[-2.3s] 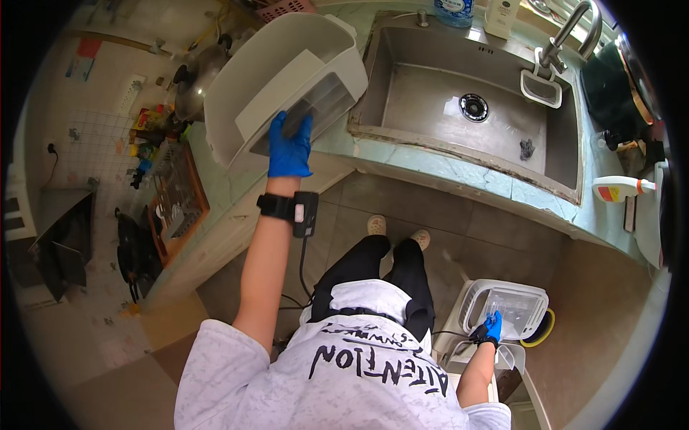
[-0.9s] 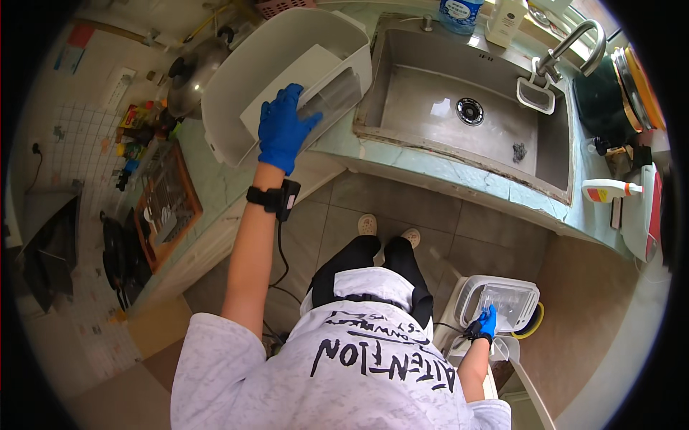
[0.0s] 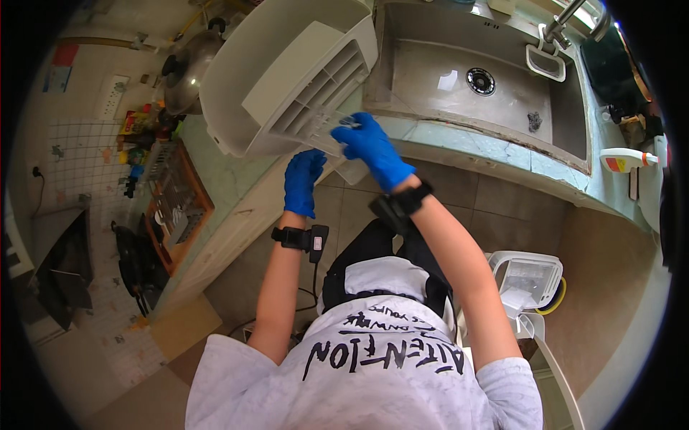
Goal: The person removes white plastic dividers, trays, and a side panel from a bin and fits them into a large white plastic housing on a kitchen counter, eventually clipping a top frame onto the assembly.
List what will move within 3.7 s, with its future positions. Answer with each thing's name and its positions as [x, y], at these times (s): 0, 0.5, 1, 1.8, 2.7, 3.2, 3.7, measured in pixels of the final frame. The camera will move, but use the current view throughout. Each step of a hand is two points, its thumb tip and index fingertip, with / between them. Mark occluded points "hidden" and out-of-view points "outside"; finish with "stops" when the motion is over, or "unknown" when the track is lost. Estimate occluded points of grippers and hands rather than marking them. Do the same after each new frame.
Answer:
clear hinged cover: [358, 147] [363, 130] [356, 139] stops
small clear plastic drawer: [312, 127] [298, 118] [471, 40] [303, 126] hidden hidden hidden
left hand: [311, 152]/[314, 147] [294, 146]/[309, 138] [301, 156]/[319, 153] [284, 161]/[297, 153] [297, 118]/[302, 105] [265, 120]/[269, 110] [319, 133]/[320, 123]
right hand: [337, 130]/[346, 119] [292, 117]/[312, 109] [482, 56]/[480, 38] [304, 120]/[317, 117] [504, 171]/[497, 163] [517, 285]/[517, 282] [501, 279]/[500, 280]

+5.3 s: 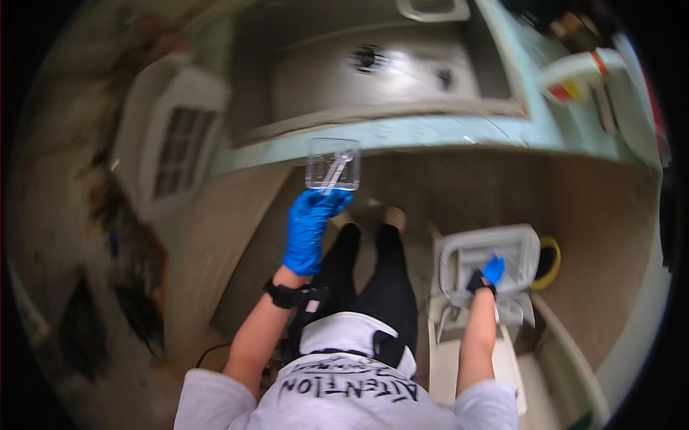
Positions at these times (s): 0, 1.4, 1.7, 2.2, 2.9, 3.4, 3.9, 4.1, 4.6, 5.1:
small clear plastic drawer: [333, 164] [214, 166] [212, 160] [215, 158] [197, 170] hidden hidden hidden hidden hidden
small clear plastic drawer: [498, 254] [231, 144] [213, 141] [201, 148] [218, 127] hidden hidden hidden hidden hidden
small clear plastic drawer: hidden hidden hidden hidden hidden hidden [499, 269] [499, 269] [496, 250] [409, 225]
left hand: [349, 192]/[352, 185] [223, 170]/[227, 167] [215, 162]/[216, 156] [219, 162]/[215, 155] [207, 183]/[205, 172] [239, 170]/[240, 159] [364, 188]/[374, 182] [390, 204]/[399, 199] [371, 199]/[379, 195] [364, 182]/[370, 164]
right hand: [501, 278]/[510, 269] [244, 157]/[249, 156] [221, 149]/[230, 147] [205, 147]/[214, 145] [207, 128]/[211, 126] [323, 169]/[319, 159] [500, 275]/[498, 272] [499, 261]/[497, 263] [502, 260]/[500, 259] [434, 240]/[431, 234]

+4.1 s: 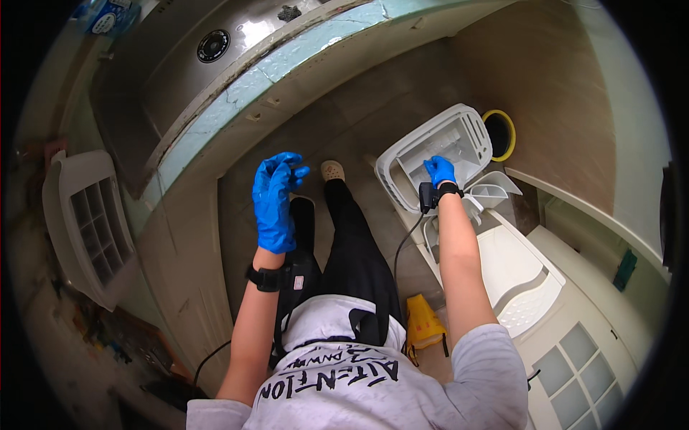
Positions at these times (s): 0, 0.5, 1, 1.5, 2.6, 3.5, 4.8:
small clear plastic drawer: [439, 150] [422, 142] [296, 168] [140, 286] [128, 134] [120, 245] hidden
left hand: [280, 164]/[286, 154] [265, 172]/[270, 164] [241, 162]/[237, 143] [148, 261]/[147, 237] [129, 116]/[131, 105] [112, 239]/[134, 215] [162, 217]/[180, 201]
right hand: [432, 151]/[432, 153] [435, 148]/[433, 147] [339, 166]/[335, 163] [154, 236]/[141, 226] [152, 70]/[147, 70] [150, 207]/[151, 202] [403, 101]/[397, 98]

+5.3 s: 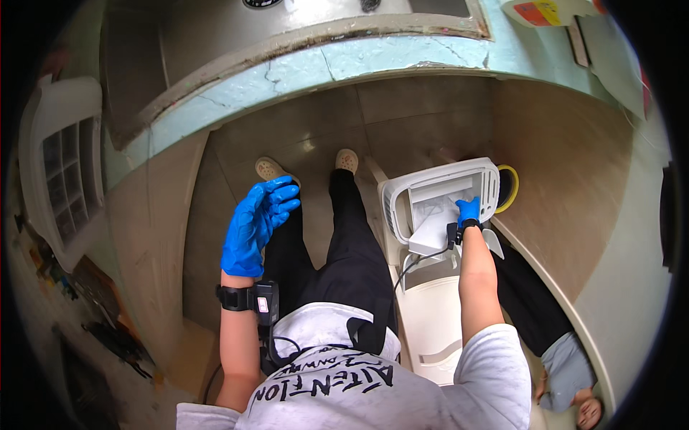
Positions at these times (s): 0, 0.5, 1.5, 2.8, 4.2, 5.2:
small clear plastic drawer: [454, 206] [468, 204] [414, 193] [371, 171] [122, 178] [112, 152]
small clear plastic drawer: [428, 209] [428, 209] [428, 209] [446, 212] [112, 126] [102, 123]
left hand: [260, 181]/[286, 177] [277, 180]/[300, 175] [416, 189]/[403, 184] [366, 175]/[361, 156] [118, 184]/[119, 170] [110, 160]/[112, 148]
right hand: [460, 197]/[470, 194] [470, 207]/[472, 208] [426, 213]/[422, 210] [455, 206]/[456, 205] [147, 82]/[144, 95] [113, 93]/[112, 109]

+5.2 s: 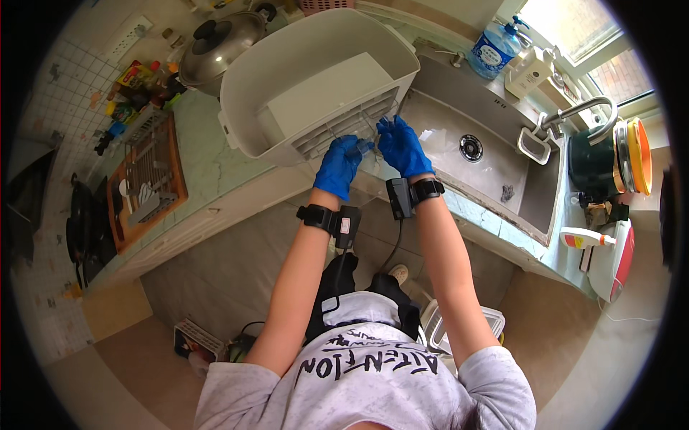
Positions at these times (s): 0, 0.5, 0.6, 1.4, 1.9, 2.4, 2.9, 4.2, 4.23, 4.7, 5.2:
white plastic tray: [475, 331] [475, 331] [475, 331] [475, 331] [475, 331] [460, 341] [466, 346] [471, 341] stops
left hand: [351, 139]/[354, 133] [353, 125]/[355, 126] [353, 124]/[353, 125] [349, 153]/[352, 147] [430, 236]/[433, 228] [455, 271]/[455, 265] [454, 269]/[455, 265] [454, 267]/[454, 264] [455, 267]/[454, 264] [457, 271]/[456, 269] [464, 276]/[464, 274]
right hand: [399, 113]/[387, 118] [392, 110]/[380, 119] [391, 110]/[381, 119] [382, 145]/[379, 145] [481, 331]/[479, 330] [433, 322]/[434, 322] [440, 325]/[439, 324] [448, 334]/[447, 336] [449, 334]/[447, 336] [454, 331]/[459, 330] [447, 330]/[450, 328]

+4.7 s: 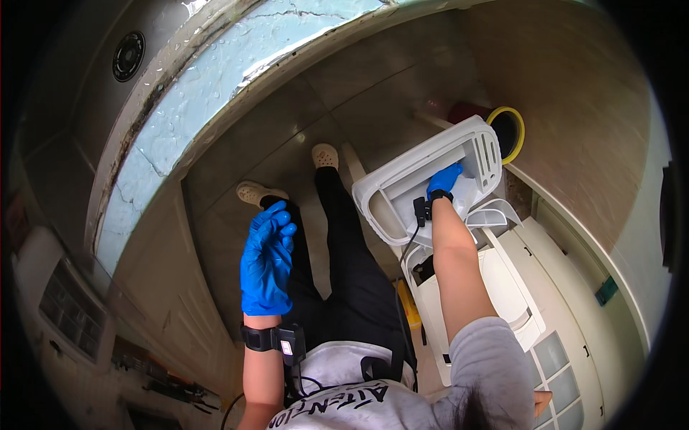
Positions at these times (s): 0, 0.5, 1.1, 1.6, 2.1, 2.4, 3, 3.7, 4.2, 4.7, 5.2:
small clear plastic drawer: hidden hidden hidden hidden hidden [432, 191] [77, 204] [86, 334] [81, 304] [101, 301] [68, 311]
white plastic tray: [458, 198] [459, 201] [452, 203] [453, 201] [440, 211] [440, 211] hidden hidden hidden hidden hidden
left hand: [269, 220]/[277, 203] [288, 211]/[298, 194] [279, 214]/[288, 197] [278, 222]/[288, 204] [264, 229]/[273, 212] [193, 258]/[202, 226] [111, 342]/[102, 327] [92, 349]/[87, 332] [93, 307]/[88, 298] [101, 303]/[97, 294] [88, 310]/[81, 299]
right hand: [441, 165]/[447, 157] [432, 173]/[433, 167] [406, 193]/[412, 191] [413, 188]/[416, 191] [412, 188]/[417, 186] [455, 168]/[452, 169] [50, 187]/[53, 186] [100, 335]/[91, 332] [86, 307]/[78, 312] [85, 306]/[71, 307] [73, 332]/[72, 326]

